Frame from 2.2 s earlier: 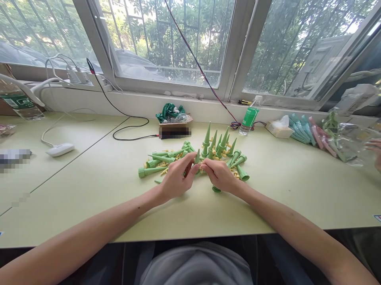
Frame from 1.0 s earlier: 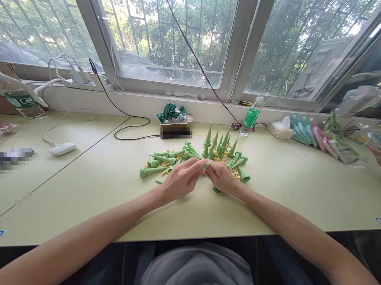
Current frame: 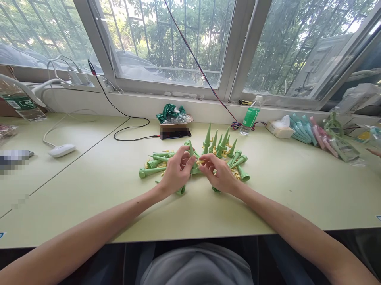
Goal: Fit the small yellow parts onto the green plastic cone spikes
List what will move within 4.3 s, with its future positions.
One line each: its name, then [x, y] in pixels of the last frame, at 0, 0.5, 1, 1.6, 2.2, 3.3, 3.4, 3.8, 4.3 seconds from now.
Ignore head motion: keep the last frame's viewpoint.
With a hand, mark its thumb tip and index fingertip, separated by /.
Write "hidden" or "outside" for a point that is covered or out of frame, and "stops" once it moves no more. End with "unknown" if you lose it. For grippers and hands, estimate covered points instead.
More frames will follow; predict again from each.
green plastic cone spike: [191, 153] [198, 161] [208, 171] [192, 153] [196, 159] [191, 153] [190, 152] [191, 152] [193, 155]
left hand: [197, 158]/[195, 153] [199, 168]/[200, 162] [201, 176]/[212, 170] [197, 157]/[196, 155] [198, 166]/[199, 159] [197, 159]/[195, 154] [196, 156]/[194, 153] [197, 158]/[195, 155] [198, 161]/[196, 156]
right hand: [201, 167]/[199, 162] [204, 164]/[206, 171] [205, 166]/[209, 173] [201, 165]/[198, 164] [202, 166]/[202, 171] [201, 166]/[200, 163] [201, 166]/[198, 162] [202, 167]/[200, 166] [202, 166]/[202, 169]

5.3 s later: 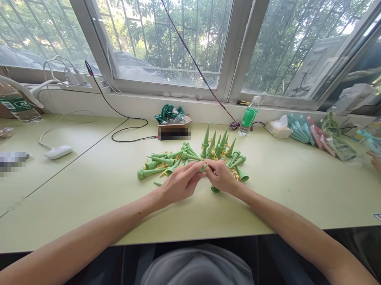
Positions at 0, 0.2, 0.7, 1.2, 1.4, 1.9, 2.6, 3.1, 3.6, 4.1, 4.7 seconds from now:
green plastic cone spike: [204, 168] [193, 155] [193, 156] [192, 156] [192, 155] [198, 161] [192, 155] [197, 160] stops
left hand: [200, 174]/[206, 168] [198, 163]/[196, 159] [200, 163]/[195, 160] [197, 158]/[194, 158] [197, 162]/[195, 159] [196, 168]/[200, 162] [198, 159]/[195, 157] [197, 167]/[199, 162] [198, 163]/[202, 156] stops
right hand: [202, 164]/[210, 174] [201, 162]/[204, 169] [201, 163]/[206, 172] [201, 165]/[203, 171] [202, 165]/[208, 173] [202, 164]/[208, 174] [200, 170]/[208, 175] [202, 167]/[209, 177] [199, 171]/[210, 179] [201, 171]/[213, 181] [196, 175]/[212, 181]

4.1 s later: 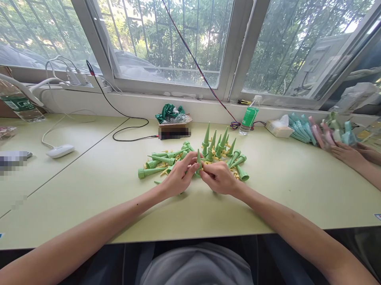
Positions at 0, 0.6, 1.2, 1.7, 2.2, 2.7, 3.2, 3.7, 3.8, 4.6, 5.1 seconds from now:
green plastic cone spike: [199, 162] [199, 159] [198, 160] [198, 161] [198, 161] [198, 161] [199, 161] [197, 162] [199, 168] [199, 172] [198, 173]
left hand: [199, 165]/[204, 159] [201, 163]/[205, 158] [200, 164]/[204, 159] [199, 166]/[203, 162] [199, 165]/[202, 162] [199, 165]/[202, 162] [200, 163]/[203, 158] [200, 163]/[199, 162] [201, 166]/[197, 167] [205, 171]/[200, 166] [193, 154]/[191, 164]
right hand: [201, 170]/[214, 180] [197, 174]/[213, 180] [202, 172]/[213, 180] [201, 174]/[214, 182] [200, 173]/[213, 181] [200, 172]/[212, 181] [195, 175]/[213, 182] [204, 166]/[215, 178] [210, 159]/[216, 174] [208, 159]/[205, 162] [207, 163]/[201, 165]

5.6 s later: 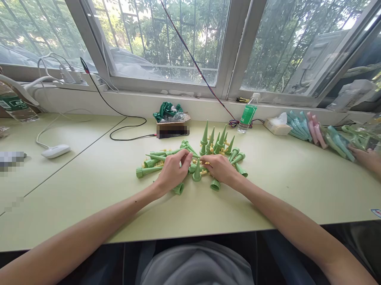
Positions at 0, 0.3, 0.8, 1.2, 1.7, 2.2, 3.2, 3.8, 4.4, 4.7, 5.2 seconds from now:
green plastic cone spike: [192, 168] [192, 168] [192, 168] [192, 168] [192, 168] [192, 168] [192, 168] [192, 168] [192, 168] [191, 170] [190, 156]
left hand: [193, 155]/[190, 164] [193, 154]/[190, 165] [193, 154]/[190, 165] [193, 154]/[191, 166] [191, 153]/[193, 164] [191, 153]/[192, 164] [188, 152]/[199, 162] [191, 155]/[202, 163] [203, 169]/[203, 167] [204, 173]/[195, 178] [198, 160]/[196, 164]
right hand: [206, 163]/[199, 164] [206, 164]/[200, 164] [205, 166]/[201, 162] [206, 166]/[202, 162] [204, 166]/[203, 163] [203, 162]/[202, 162] [207, 155]/[199, 155] [206, 155]/[200, 157] [210, 152]/[205, 152] [209, 152]/[204, 152] [208, 154]/[201, 153]

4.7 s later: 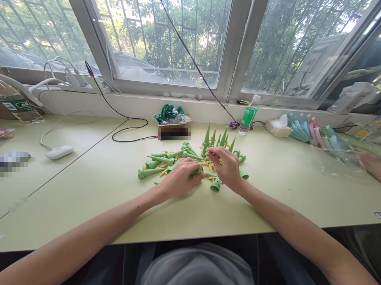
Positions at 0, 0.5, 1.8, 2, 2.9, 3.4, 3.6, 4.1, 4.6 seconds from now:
green plastic cone spike: [193, 172] [192, 158] [187, 153] [187, 152] [189, 154] stops
small yellow plastic part: hidden [203, 153] [200, 158] [199, 159] stops
left hand: [205, 174]/[197, 179] [200, 162]/[197, 165] [195, 156]/[194, 156] [195, 156]/[194, 156] [197, 159]/[196, 159] [197, 160]/[196, 162] stops
right hand: [211, 153]/[206, 154] [209, 155]/[203, 154] [207, 158]/[202, 157] [206, 159]/[201, 157] [203, 161]/[199, 160] [203, 161]/[199, 160] [203, 160]/[199, 160] [200, 162]/[199, 163] [200, 163]/[200, 165]

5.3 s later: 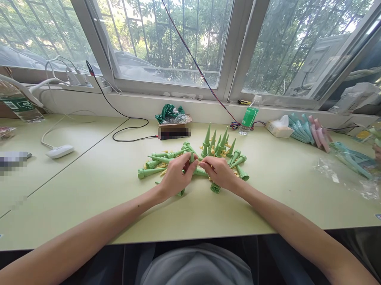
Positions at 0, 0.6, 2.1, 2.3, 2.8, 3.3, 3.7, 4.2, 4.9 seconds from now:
right hand: [200, 163]/[206, 171] [200, 164]/[200, 165] [200, 166]/[209, 172] [200, 166]/[210, 173] [199, 166]/[199, 166] [201, 167]/[204, 173] [200, 167]/[206, 175] [199, 167]/[200, 169] [201, 168]/[199, 172]

